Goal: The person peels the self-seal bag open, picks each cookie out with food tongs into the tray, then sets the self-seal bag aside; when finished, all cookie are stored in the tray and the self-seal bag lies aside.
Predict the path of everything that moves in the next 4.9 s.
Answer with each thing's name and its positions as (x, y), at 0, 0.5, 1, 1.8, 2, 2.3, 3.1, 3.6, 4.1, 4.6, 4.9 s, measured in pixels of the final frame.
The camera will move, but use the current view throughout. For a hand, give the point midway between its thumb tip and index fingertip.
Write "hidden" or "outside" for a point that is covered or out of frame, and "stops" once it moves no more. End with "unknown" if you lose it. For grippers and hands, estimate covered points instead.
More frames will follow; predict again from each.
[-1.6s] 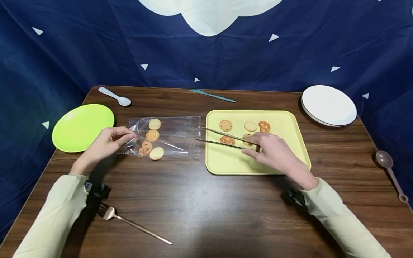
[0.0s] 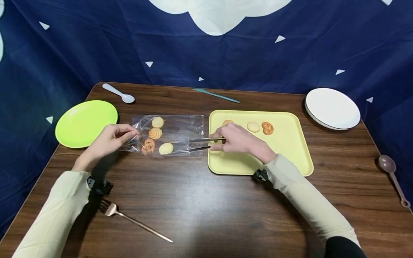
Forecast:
metal food tongs: (196, 145) (239, 142) (290, 150) (307, 154) (297, 151) (260, 142) (196, 134) (186, 133) (188, 134) (187, 134) (195, 135)
pale oval cookie: (166, 148) (206, 139) (255, 138) (268, 143) stops
swirl butter cookie: (155, 133) (155, 133) (155, 133) (155, 133) (155, 133) (155, 133) (155, 133) (155, 133) (159, 133) (158, 132) (164, 133)
right hand: (205, 145) (248, 147) (300, 157) (316, 163) (307, 159) (270, 148) (205, 136) (190, 134) (192, 136) (191, 137) (198, 139)

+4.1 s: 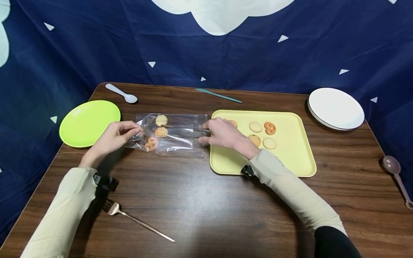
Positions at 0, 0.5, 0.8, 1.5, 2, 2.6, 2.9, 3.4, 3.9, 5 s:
metal food tongs: (190, 134) (189, 134) (197, 135) (250, 148) (268, 161) (250, 150) (226, 140) (186, 132) (182, 128) (224, 139)
swirl butter cookie: (161, 133) (160, 132) (166, 133) (215, 142) (233, 155) stops
pale oval cookie: (161, 120) (161, 120) (161, 120) (161, 120) (161, 120) (161, 120) (161, 120) (161, 120) (161, 120) (192, 130)
right hand: (193, 136) (193, 137) (199, 139) (257, 153) (278, 167) (260, 154) (234, 144) (201, 136) (189, 131) (231, 146)

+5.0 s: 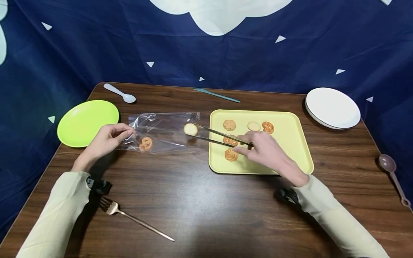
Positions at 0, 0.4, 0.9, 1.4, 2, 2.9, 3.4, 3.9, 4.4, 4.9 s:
metal food tongs: (223, 138) (261, 153) (288, 166) (289, 164) (228, 142) (180, 139) (175, 138) (177, 139) (196, 139) (256, 146)
pale oval cookie: (190, 129) (227, 140) (251, 152) stops
pretzel-shaped cookie: (145, 144) (145, 144) (145, 144) (145, 144) (145, 144) (145, 144) (145, 144) (147, 142) (165, 139) (221, 138)
right hand: (229, 145) (270, 161) (295, 176) (295, 173) (237, 149) (186, 141) (181, 139) (183, 140) (206, 141) (266, 151)

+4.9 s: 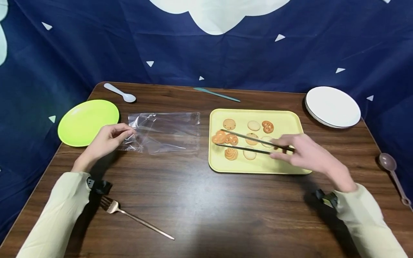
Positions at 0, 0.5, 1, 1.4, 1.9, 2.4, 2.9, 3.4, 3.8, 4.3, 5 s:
metal food tongs: (256, 145) (310, 168) (309, 170) (311, 172) (308, 171) (309, 170) (310, 170) (311, 170) (326, 156) (337, 158) (334, 161)
pretzel-shaped cookie: (220, 137) (270, 154) stops
right hand: (266, 150) (319, 177) (320, 182) (323, 183) (321, 186) (322, 184) (323, 184) (325, 182) (332, 173) (345, 168) (338, 171)

